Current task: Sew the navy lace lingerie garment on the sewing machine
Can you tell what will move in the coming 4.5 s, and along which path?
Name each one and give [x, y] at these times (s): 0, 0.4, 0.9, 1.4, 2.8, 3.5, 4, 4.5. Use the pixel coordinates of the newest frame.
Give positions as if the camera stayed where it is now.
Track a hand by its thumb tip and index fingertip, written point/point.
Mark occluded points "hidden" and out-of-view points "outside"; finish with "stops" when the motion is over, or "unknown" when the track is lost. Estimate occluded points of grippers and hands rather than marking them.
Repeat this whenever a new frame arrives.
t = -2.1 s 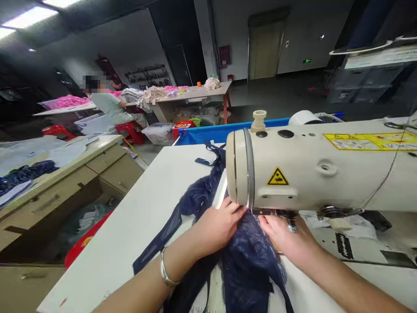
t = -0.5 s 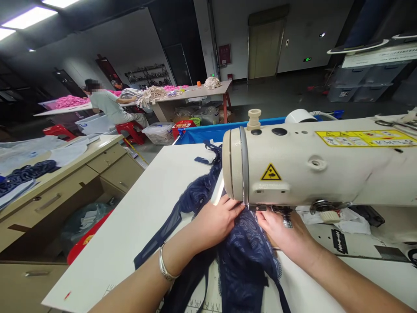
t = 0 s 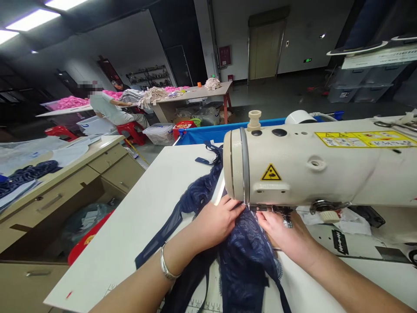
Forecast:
navy lace lingerie garment: [236, 242] [237, 241] [237, 242] [234, 243] [235, 249] [223, 253] [226, 251] [231, 253]
left hand: [235, 219]/[244, 213] [235, 220]/[243, 213] [233, 222]/[242, 210] [233, 223]/[241, 209] [233, 249]/[245, 222] [230, 230]/[230, 229] [236, 232]/[237, 228] [243, 233]/[242, 228]
right hand: [276, 221]/[256, 212] [273, 220]/[254, 212] [261, 214]/[260, 213] unknown

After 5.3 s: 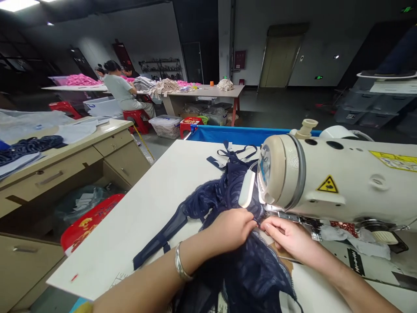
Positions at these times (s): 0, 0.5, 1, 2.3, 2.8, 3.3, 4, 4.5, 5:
navy lace lingerie garment: [242, 250] [238, 243] [242, 248] [226, 242] [217, 246] [224, 244] [224, 233] [221, 245] [221, 247]
left hand: [256, 223]/[250, 231] [253, 220]/[246, 227] [259, 221]/[248, 228] [252, 230]/[243, 231] [244, 233]/[243, 231] [247, 226]/[243, 231] [249, 220]/[243, 227] [244, 225]/[245, 230] [244, 223]/[245, 228]
right hand: [263, 225]/[267, 237] [261, 223]/[256, 221] [261, 221]/[258, 224] [264, 233]/[259, 234] unknown

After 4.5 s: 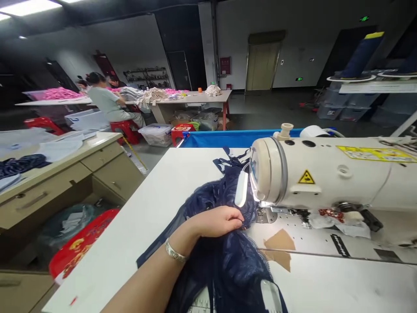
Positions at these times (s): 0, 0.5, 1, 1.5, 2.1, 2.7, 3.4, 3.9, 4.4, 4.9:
navy lace lingerie garment: [223, 246] [224, 248] [227, 244] [229, 242] [229, 240] [229, 239] [233, 238] stops
left hand: [243, 224]/[245, 229] [243, 223]/[245, 228] [243, 220]/[245, 227] [244, 219]/[245, 227] [244, 218]/[244, 228] [246, 217]/[246, 223] [252, 222]/[252, 223] stops

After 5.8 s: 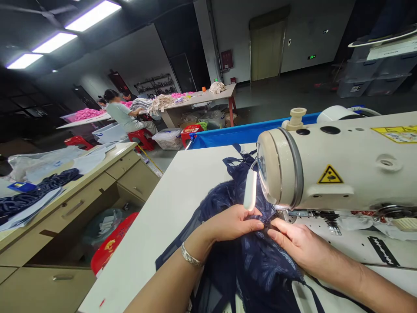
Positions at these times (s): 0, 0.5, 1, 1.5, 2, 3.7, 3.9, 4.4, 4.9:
navy lace lingerie garment: [246, 247] [240, 251] [237, 253] [242, 247] [239, 247] [239, 253] [238, 249] [243, 248] [242, 249]
orange-handled scissors: [272, 226] [333, 254] [354, 275] stops
black razor blade: [383, 251] [384, 250] [384, 250] [385, 249] [372, 242] hidden [294, 242] [267, 222] [265, 222]
right hand: [271, 230]/[280, 243] [325, 253]/[326, 254] unknown

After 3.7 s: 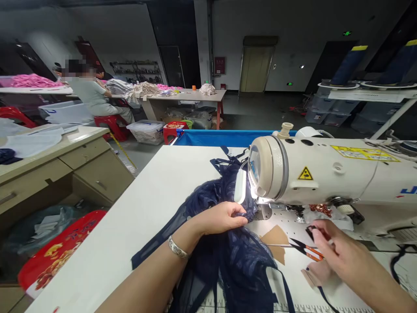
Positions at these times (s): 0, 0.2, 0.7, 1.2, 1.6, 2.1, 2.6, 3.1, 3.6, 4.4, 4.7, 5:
black razor blade: hidden [272, 232] [251, 215] stops

